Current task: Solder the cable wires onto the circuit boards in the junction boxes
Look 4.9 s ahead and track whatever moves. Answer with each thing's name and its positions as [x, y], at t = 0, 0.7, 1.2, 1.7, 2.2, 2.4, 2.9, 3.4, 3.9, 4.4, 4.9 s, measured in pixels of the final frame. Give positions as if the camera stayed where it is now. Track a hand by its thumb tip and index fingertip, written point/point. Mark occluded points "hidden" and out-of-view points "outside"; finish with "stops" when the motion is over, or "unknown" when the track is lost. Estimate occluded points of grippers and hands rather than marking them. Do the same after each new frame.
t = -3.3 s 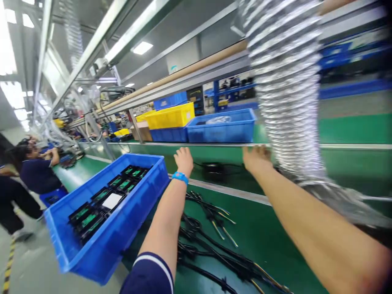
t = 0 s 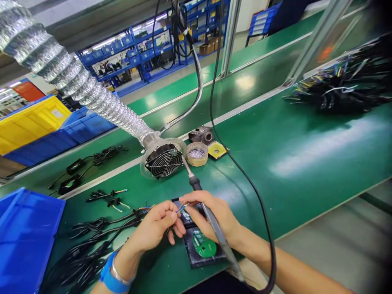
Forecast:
soldering iron: [210, 216] [214, 211] [212, 213] [253, 211] [246, 207] [246, 208] [241, 208] [239, 213] [237, 210] [229, 216] [229, 212]
short black connector cable: [160, 225] [169, 216] [171, 210] [176, 205] [181, 200] [182, 200] [182, 200] [182, 201] [183, 201] [172, 202] [173, 203]
left hand: [183, 212]/[179, 218] [187, 213]/[182, 217] [187, 206]/[186, 209] [181, 199]/[183, 202] stops
right hand: [190, 208]/[184, 202] [191, 205]/[191, 189] [194, 202]/[190, 197] [232, 204]/[221, 194] [219, 203]/[212, 197] [219, 203]/[211, 197] [219, 204]/[210, 197] [222, 211]/[209, 200] [218, 204]/[212, 185] [211, 206]/[202, 193] [214, 203]/[204, 190]

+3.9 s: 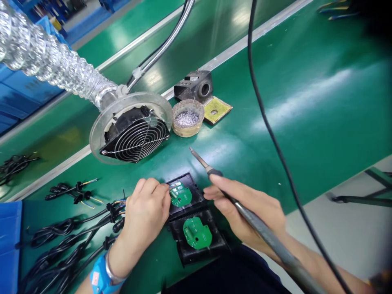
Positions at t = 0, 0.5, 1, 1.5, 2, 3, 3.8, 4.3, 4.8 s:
soldering iron: [251, 218] [232, 218] [235, 215] [264, 211] [261, 209] [264, 214] [250, 213] [234, 213] [262, 212]
short black connector cable: [167, 191] [149, 200] [152, 200] [164, 195] [164, 196] [165, 194] [164, 195] [163, 202] [167, 203]
left hand: [166, 188]/[168, 190] [166, 191]/[168, 192] [166, 192]/[170, 192] [166, 193]/[171, 191] [166, 194]/[169, 190] [166, 193]/[171, 190] [166, 194]/[172, 191] [174, 196]/[174, 191] [175, 192]/[178, 198]
right hand: [215, 198]/[211, 179] [204, 199]/[193, 187] [209, 196]/[197, 184] [223, 204]/[209, 196] [221, 202]/[204, 197] [224, 203]/[207, 203] [213, 193]/[201, 182] [208, 195]/[195, 187] [230, 206]/[214, 199]

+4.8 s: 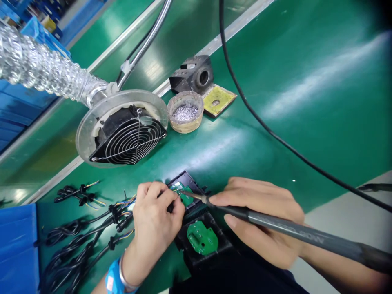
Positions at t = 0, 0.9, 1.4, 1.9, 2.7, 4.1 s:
soldering iron: [269, 223] [262, 231] [263, 231] [208, 221] outside [252, 274]
black junction box with circuit board: [184, 194] [184, 194] [184, 194] [174, 198] [174, 207] [174, 207]
short black connector cable: [168, 204] [169, 204] [168, 204] [132, 217] stops
left hand: [175, 194]/[178, 200] [175, 194]/[179, 199] [174, 195]/[177, 202] [101, 199]/[113, 186] [179, 245]/[181, 247] [186, 235]/[189, 240]
right hand: [232, 213]/[213, 206] [228, 214]/[209, 218] [235, 215]/[218, 206] [190, 220]/[178, 205] [201, 250]/[204, 241] [208, 237]/[196, 241]

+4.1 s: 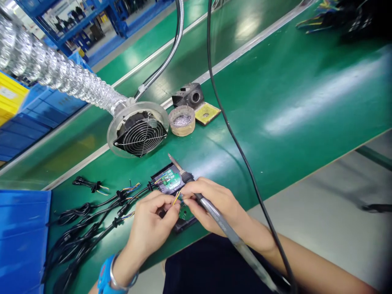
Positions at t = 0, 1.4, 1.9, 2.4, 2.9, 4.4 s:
soldering iron: [216, 215] [236, 217] [243, 224] [242, 223] [241, 224] [251, 226]
short black connector cable: [160, 212] [133, 225] stops
left hand: [177, 203]/[179, 207] [169, 201]/[171, 208] [169, 201]/[171, 209] [169, 201]/[172, 208] [168, 201]/[171, 208] [172, 201]/[176, 203]
right hand: [191, 198]/[182, 196] [214, 212]/[195, 208] [221, 218]/[201, 212] [216, 217]/[197, 211] [218, 217]/[199, 212] [232, 222]/[212, 210]

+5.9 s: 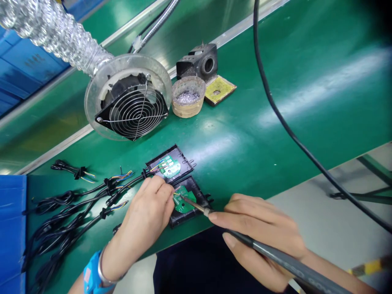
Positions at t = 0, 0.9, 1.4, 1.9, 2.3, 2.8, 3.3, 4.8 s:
soldering iron: [260, 247] [243, 219] [281, 231] [277, 229] [288, 247] [236, 218] [210, 176] [195, 192]
black junction box with circuit board: [170, 167] [170, 167] [170, 167] [170, 167] [170, 167] [170, 167] [189, 184] [179, 205]
black junction box with circuit board: [186, 201] [189, 197] [191, 195] [191, 195] [191, 195] [185, 200] [158, 190] [161, 177]
short black connector cable: [119, 228] [128, 223] [129, 220] [128, 219] [128, 221] [155, 207] [149, 202] [131, 213]
left hand: [171, 193]/[174, 196] [181, 205]/[184, 201] [180, 197]/[183, 201] [179, 195]/[181, 202] [177, 195]/[180, 202] [170, 218]/[159, 180] [149, 208]/[149, 216] unknown
right hand: [234, 232]/[213, 224] [212, 197]/[203, 187] [240, 218]/[222, 211] [239, 214]/[219, 212] [249, 228]/[229, 223] [206, 206]/[205, 197] [191, 161]/[183, 151] [182, 186]/[168, 184]

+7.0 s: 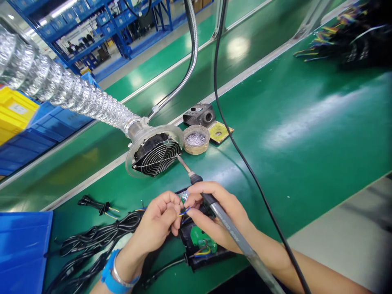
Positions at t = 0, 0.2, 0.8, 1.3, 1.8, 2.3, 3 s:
soldering iron: [222, 216] [221, 217] [221, 218] [214, 214] [264, 194] [250, 186] [251, 184]
long bundled black power cable: [98, 253] [98, 253] [105, 247] [109, 232] [120, 215] [122, 209] [124, 208]
left hand: [184, 202]/[180, 211] [184, 212]/[179, 215] [187, 206]/[180, 215] [184, 203]/[184, 206] [180, 200]/[181, 204] stops
right hand: [194, 209]/[191, 193] [193, 213]/[190, 196] [192, 210]/[190, 196] [196, 199]/[188, 192] [235, 199]/[219, 192] [220, 194]/[203, 193] [225, 190]/[209, 191]

